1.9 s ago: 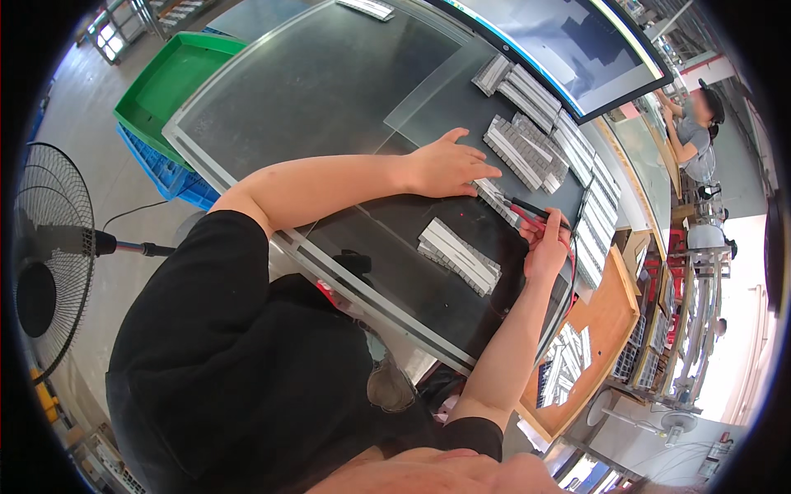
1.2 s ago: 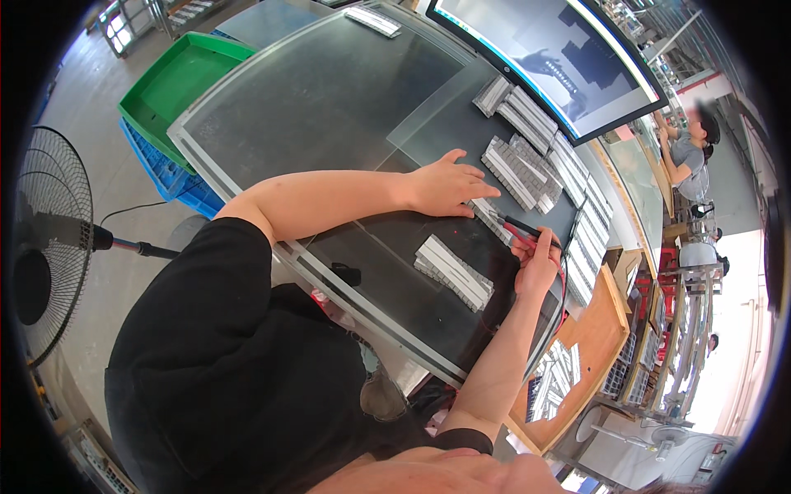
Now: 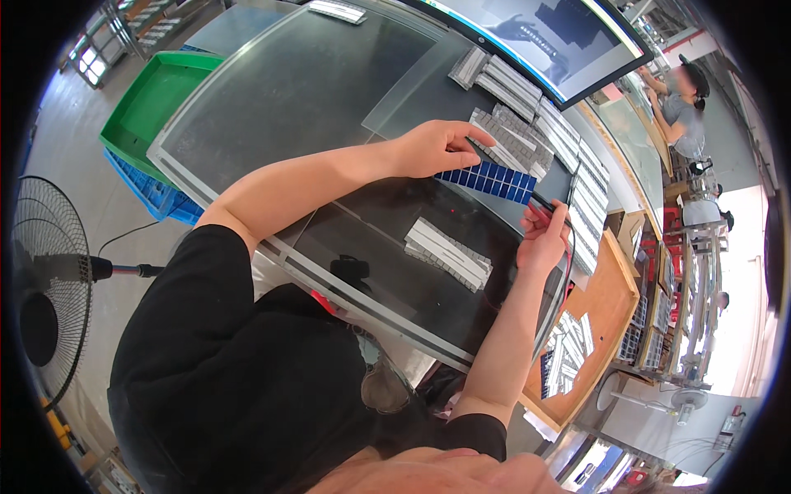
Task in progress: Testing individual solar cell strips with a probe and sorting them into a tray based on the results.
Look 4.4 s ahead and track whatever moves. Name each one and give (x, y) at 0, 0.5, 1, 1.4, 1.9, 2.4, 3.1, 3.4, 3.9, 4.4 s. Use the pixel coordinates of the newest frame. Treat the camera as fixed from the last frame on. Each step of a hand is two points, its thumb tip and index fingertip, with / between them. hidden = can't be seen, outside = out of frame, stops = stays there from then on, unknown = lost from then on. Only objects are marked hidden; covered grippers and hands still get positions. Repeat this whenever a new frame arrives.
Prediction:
red and black test probes: (541, 206) (550, 219) (551, 222) (548, 217) (524, 199) (521, 196) (528, 202) (535, 203) (538, 204) (531, 204)
blue solar cell strip with silver back: (489, 179) (503, 202) (505, 206) (502, 203) (609, 310) (569, 346) stops
blue solar cell strip with silver back: hidden hidden hidden hidden hidden hidden (500, 160) (489, 178) (496, 173) (483, 192)
left hand: (474, 162)/(489, 146) (486, 184)/(502, 167) (483, 186)/(500, 169) (483, 183)/(497, 168) (610, 301)/(618, 287) (561, 195)/(579, 180) (478, 154)/(498, 143) (468, 171)/(485, 158) (473, 159)/(491, 150) (460, 182)/(480, 169)
right hand: (564, 208)/(553, 202) (550, 216)/(542, 201) (545, 221)/(542, 207) (546, 210)/(540, 200) (549, 205)/(539, 199) (549, 199)/(535, 192) (554, 206)/(543, 200) (560, 209)/(550, 203) stops

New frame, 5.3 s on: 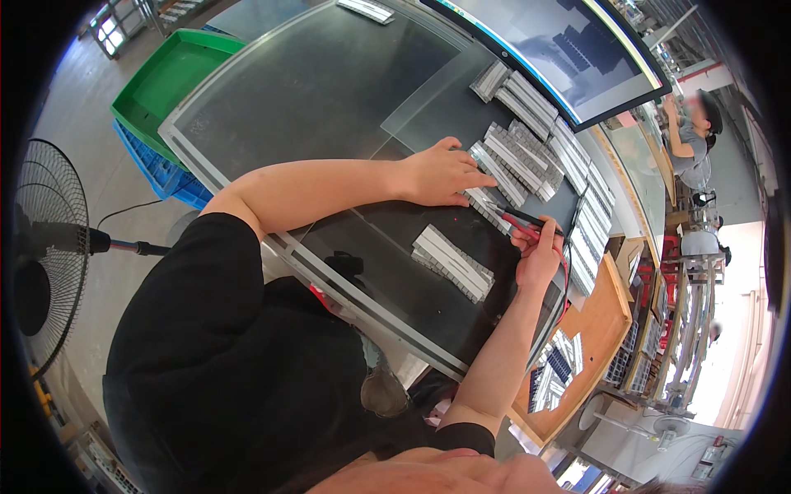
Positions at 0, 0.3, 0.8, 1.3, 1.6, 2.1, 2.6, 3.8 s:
blue solar cell strip with silver back: (486, 207) (486, 207) (485, 206) (488, 214) (463, 262) stops
blue solar cell strip with silver back: (498, 173) (498, 173) (498, 173) (498, 173) (498, 173) (502, 177) (485, 208) (483, 208)
left hand: (466, 201)/(492, 182) (466, 202)/(493, 183) (466, 202)/(491, 182) (469, 211)/(494, 189) (451, 257)/(480, 235) (484, 172)/(505, 158) (465, 199)/(488, 181) (463, 201)/(486, 182)

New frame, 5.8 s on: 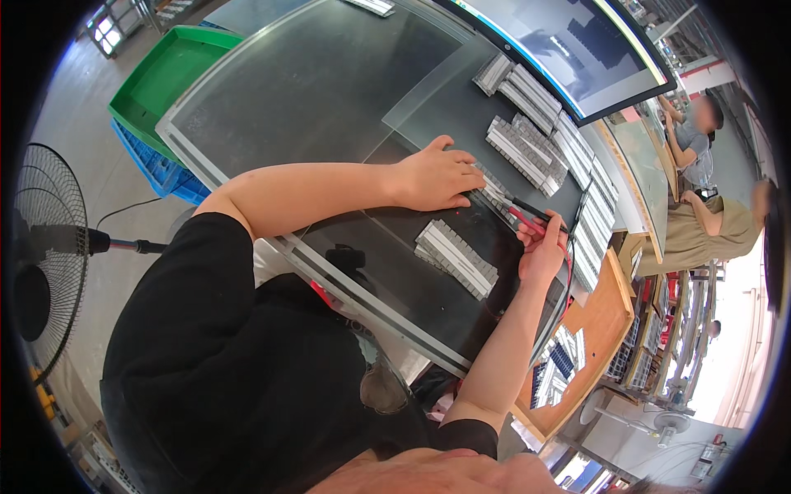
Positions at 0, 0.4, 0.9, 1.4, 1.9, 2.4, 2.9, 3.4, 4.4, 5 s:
left hand: (464, 204)/(479, 185) (465, 204)/(480, 184) (468, 190)/(487, 173) (468, 142)/(478, 130) (461, 131)/(470, 117) (461, 136)/(471, 122) (461, 138)/(472, 124) (462, 180)/(467, 177) (457, 182)/(457, 179) (448, 116)/(453, 110)

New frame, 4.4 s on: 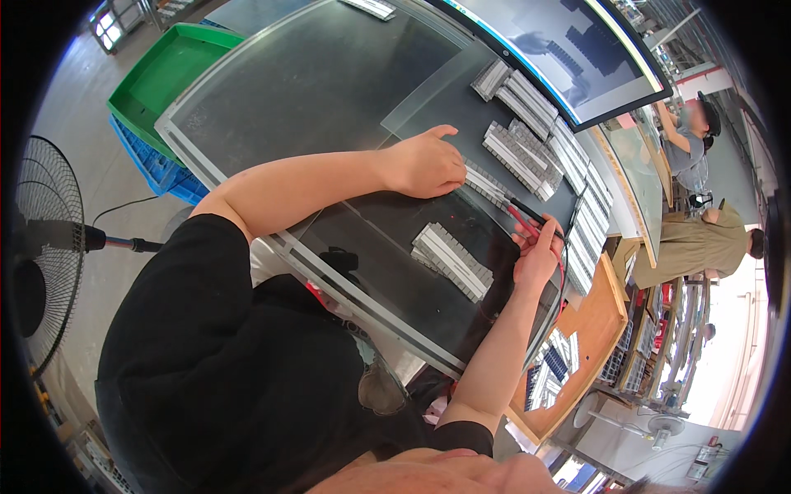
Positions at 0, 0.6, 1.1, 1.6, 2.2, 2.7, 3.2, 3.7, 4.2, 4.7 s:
blue solar cell strip with silver back: (487, 186) (485, 186) (485, 186) (485, 199) (484, 198) (495, 163) (601, 273) (521, 386) stops
left hand: (453, 186)/(454, 183) (446, 120)/(451, 115) (451, 132)/(456, 124) (460, 191)/(482, 181) (463, 182)/(483, 174) (476, 157)/(489, 145) (590, 261)/(603, 253) (561, 320)/(568, 314) (501, 162)/(516, 144) (495, 153)/(512, 140)

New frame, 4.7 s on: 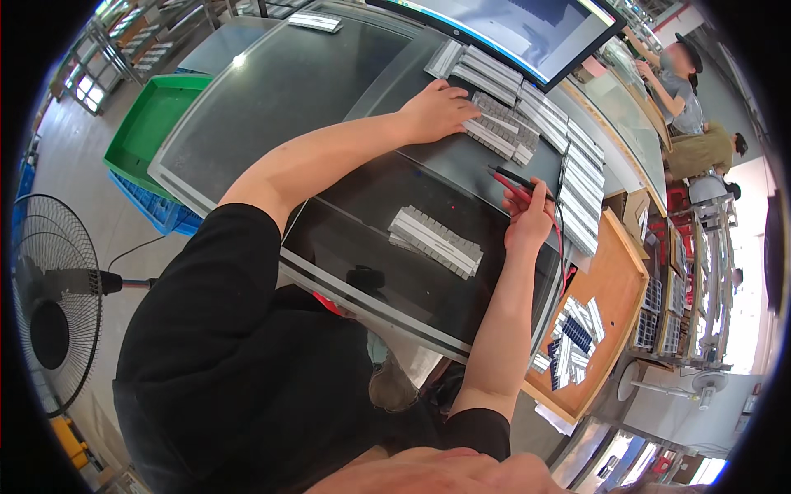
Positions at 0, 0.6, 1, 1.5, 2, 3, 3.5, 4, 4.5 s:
blue solar cell strip with silver back: (488, 133) (467, 176) (456, 178) (461, 175) (453, 180) (453, 183) (452, 180) (454, 180) (471, 186)
left hand: (462, 130)/(476, 113) (441, 178)/(458, 156) (426, 176)/(449, 159) (435, 174)/(459, 156) (425, 174)/(452, 155) (424, 174)/(452, 155) (424, 176)/(451, 154) (426, 175)/(454, 154) (439, 172)/(456, 148)

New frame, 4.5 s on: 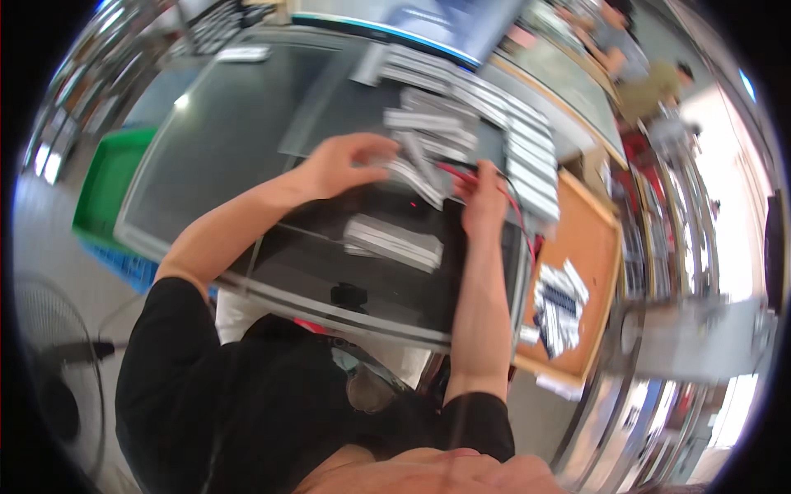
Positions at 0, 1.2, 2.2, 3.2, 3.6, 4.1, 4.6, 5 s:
red and black test probes: (462, 172) (467, 163) (467, 162) (484, 168) (490, 170) (465, 175) (454, 176) (452, 176)
blue solar cell strip with silver back: (415, 182) (556, 328) (550, 328) (557, 323) stops
blue solar cell strip with silver back: (420, 158) (420, 158) (420, 158) (420, 158) (451, 213) (409, 178) stops
left hand: (382, 175)/(393, 148) (522, 335)/(531, 319) (516, 343)/(535, 338) (537, 205)/(546, 198) (425, 208)/(446, 191) (382, 190)/(390, 168) stops
right hand: (485, 162)/(476, 167) (492, 160)/(478, 159) (493, 159)/(478, 158) (494, 167)/(488, 162) (519, 169)/(506, 165) (495, 166)/(483, 166) (484, 165)/(473, 167) (480, 165)/(472, 166)

